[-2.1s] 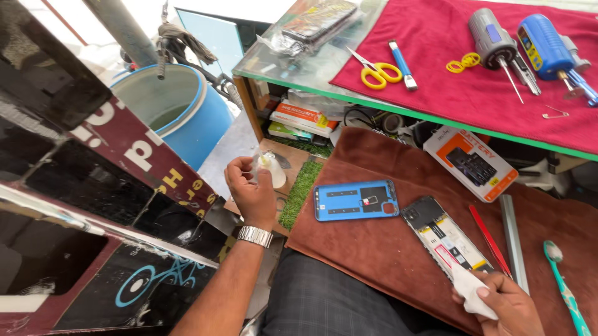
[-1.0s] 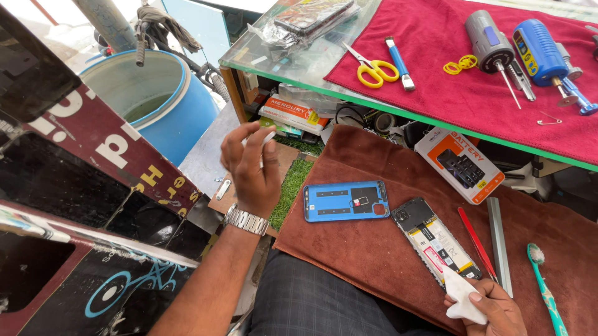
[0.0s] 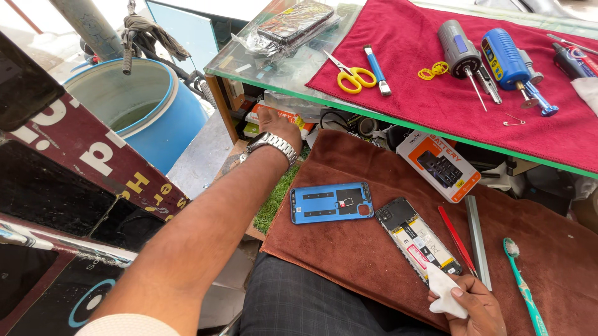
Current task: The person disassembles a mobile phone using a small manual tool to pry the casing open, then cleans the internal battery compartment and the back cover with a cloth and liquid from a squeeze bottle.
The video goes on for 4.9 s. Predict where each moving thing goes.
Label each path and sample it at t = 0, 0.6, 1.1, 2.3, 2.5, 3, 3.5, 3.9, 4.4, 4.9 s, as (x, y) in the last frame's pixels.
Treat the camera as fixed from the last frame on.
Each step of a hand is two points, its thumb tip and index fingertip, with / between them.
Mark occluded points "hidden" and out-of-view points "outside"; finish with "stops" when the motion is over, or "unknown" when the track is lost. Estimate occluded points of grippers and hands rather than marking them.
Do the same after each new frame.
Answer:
translucent squeeze bottle: hidden hidden (247, 179) (360, 235) (359, 232) (358, 230) (355, 224) (352, 224) (351, 227) (253, 184)
small white cloth: (446, 291) (442, 294) (458, 307) (394, 272) (394, 272) (393, 271) (392, 270) (392, 270) (396, 270) (446, 276)
left hand: (290, 140)/(287, 138) (282, 187)/(281, 183) (267, 188)/(242, 167) (346, 243)/(371, 224) (346, 241)/(371, 222) (346, 237)/(369, 218) (342, 231)/(366, 212) (340, 232)/(361, 215) (345, 239)/(362, 216) (270, 188)/(249, 172)
right hand: (458, 289)/(454, 289) (457, 289)/(453, 288) (466, 289)/(467, 293) (405, 277)/(396, 260) (406, 282)/(397, 260) (415, 279)/(398, 259) (415, 279)/(399, 259) (413, 279)/(399, 259) (419, 280)/(401, 259) (472, 285)/(449, 266)

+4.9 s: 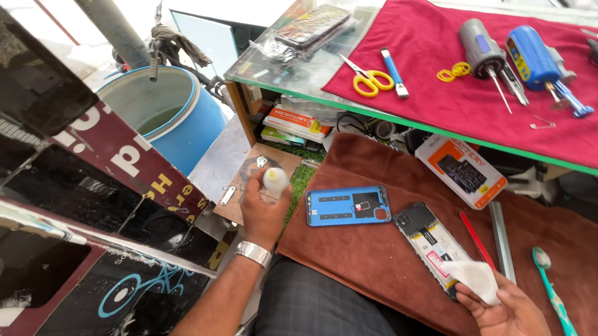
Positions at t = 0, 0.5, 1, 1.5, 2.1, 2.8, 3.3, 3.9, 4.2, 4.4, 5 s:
clear needle cap: (309, 164) (309, 164) hidden hidden (241, 144) (244, 153) (246, 159) stops
small white cloth: (475, 278) (488, 280) (484, 276) (483, 277) (485, 279) (476, 278) (479, 287) (505, 300) (460, 258) (397, 247) (403, 269)
opened phone with exposed battery: (435, 247) (435, 247) (435, 247) (435, 247) (435, 247) (435, 247) (442, 248) (442, 259) (435, 255) stops
left hand: (291, 187)/(270, 170) (286, 192)/(254, 170) (319, 157)/(319, 157) (312, 153)/(312, 145) (248, 148)/(245, 141) (258, 160)/(251, 151) (397, 241)/(418, 207) (417, 290)/(410, 226) (391, 285)/(383, 232) (391, 283)/(387, 233) (391, 280)/(385, 232)
right hand: (503, 289)/(478, 268) (514, 287)/(489, 267) (497, 277)/(474, 252) (505, 284)/(484, 260) (506, 284)/(486, 262) (503, 295)/(483, 268) (502, 294)/(486, 278) (528, 305)/(519, 293) (450, 261)/(454, 251) (400, 269)/(400, 255) (412, 279)/(405, 263)

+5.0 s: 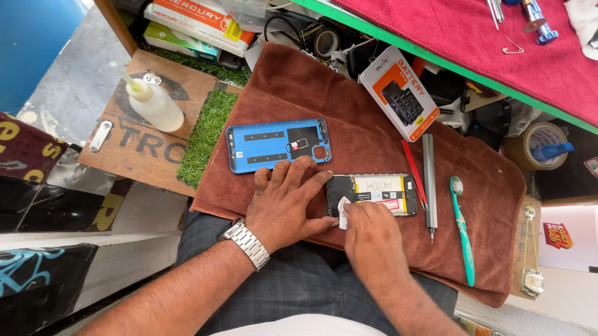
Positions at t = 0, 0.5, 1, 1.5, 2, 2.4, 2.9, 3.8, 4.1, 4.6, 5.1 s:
small white cloth: (343, 212) (337, 204) (343, 213) (327, 209) (330, 215) (342, 231) (330, 185) (375, 219) (374, 221) (376, 222) (401, 212)
blue phone back cover: (278, 146) (278, 146) (278, 146) (278, 146) (278, 146) (278, 146) (278, 146) (278, 146) (278, 146) (294, 146) (324, 159)
small SIM card tray: (299, 145) (299, 145) (299, 145) (299, 145) (299, 145) (299, 145) (299, 145) (304, 144) (304, 159) (304, 185) (304, 185)
left hand: (332, 225)/(327, 174) (335, 230)/(327, 175) (334, 231)/(327, 175) (326, 229)/(327, 177) (329, 232)/(326, 176) (332, 234)/(326, 177) (331, 230)/(322, 175) (298, 148)/(293, 144) (300, 161)/(297, 161) (302, 171)/(298, 164) (325, 157)/(323, 137)
right hand: (352, 221)/(346, 206) (351, 213)/(339, 202) (349, 224)/(344, 212) (329, 217)/(332, 212) (337, 229)/(331, 215) (348, 239)/(347, 231) (337, 195)/(331, 180) (383, 223)/(382, 213) (384, 222)/(380, 213) (383, 223)/(380, 214) (410, 215)/(406, 202)

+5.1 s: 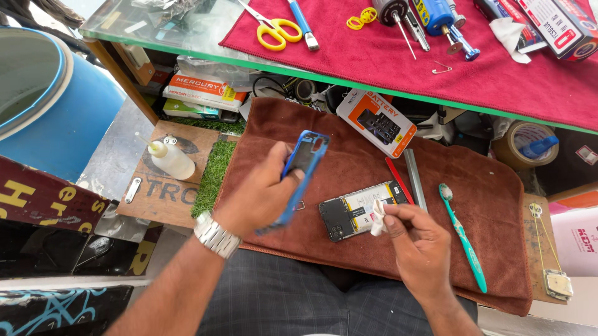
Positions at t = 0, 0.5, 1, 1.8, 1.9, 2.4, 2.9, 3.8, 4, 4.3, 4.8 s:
small white cloth: (377, 217) (313, 193) (329, 184) (335, 187) (327, 194) (309, 230) (302, 248) (305, 198) (305, 186) (303, 213) (299, 256)
blue phone back cover: (297, 179) (322, 230) (321, 247) (315, 230) (306, 220) (274, 199) (276, 203) (298, 208) (313, 243) (297, 225) (283, 213)
left hand: (301, 179)/(299, 163) (293, 169)/(340, 159) (303, 189)/(339, 168) (294, 203)/(321, 160) (280, 198)/(307, 153) (229, 171)/(261, 132) (229, 165)/(261, 135) (245, 175)/(297, 153) (272, 191)/(321, 170) (245, 177)/(304, 158) (236, 168)/(281, 150)
right hand: (385, 219)/(381, 208) (325, 204)/(313, 188) (328, 185)/(338, 188) (331, 194)/(340, 192) (321, 203)/(330, 202) (310, 239)/(310, 229) (314, 258)/(301, 245) (287, 223)/(286, 216) (303, 180)/(308, 174) (292, 215)/(285, 206) (311, 250)/(300, 243)

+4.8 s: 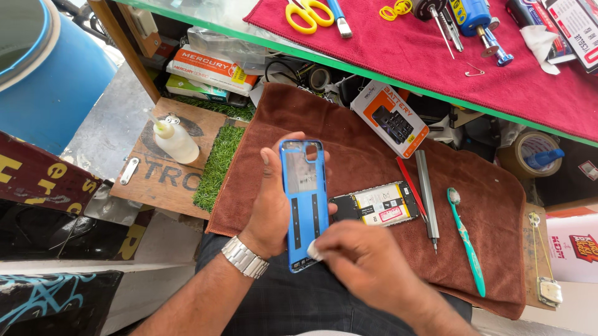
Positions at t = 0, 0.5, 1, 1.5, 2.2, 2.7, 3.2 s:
translucent squeeze bottle: (177, 143) (177, 143) (177, 143) (177, 143) (225, 147) (344, 267) (338, 234)
clear needle cap: (152, 118) (152, 118) hidden hidden hidden (456, 229) (456, 210)
small white cloth: (315, 250) (391, 225) (449, 205) (466, 208) stops
blue phone back cover: (305, 205) (309, 212) (269, 162) (275, 160) stops
teal toothbrush: (466, 241) (466, 241) (466, 241) (448, 227) (406, 239) (516, 218) (429, 226)
left hand: (263, 154)/(306, 138) (300, 156)/(321, 146) (274, 147)/(281, 136) (271, 166)/(264, 146) (238, 161)/(217, 131) (352, 286)/(349, 246) (338, 245)/(342, 217)
right hand: (330, 246)/(320, 238) (350, 218)/(331, 187) (458, 209)/(459, 198) (446, 243)/(460, 236) (395, 256)/(396, 242) (474, 226)/(458, 225) (423, 233)/(418, 222)

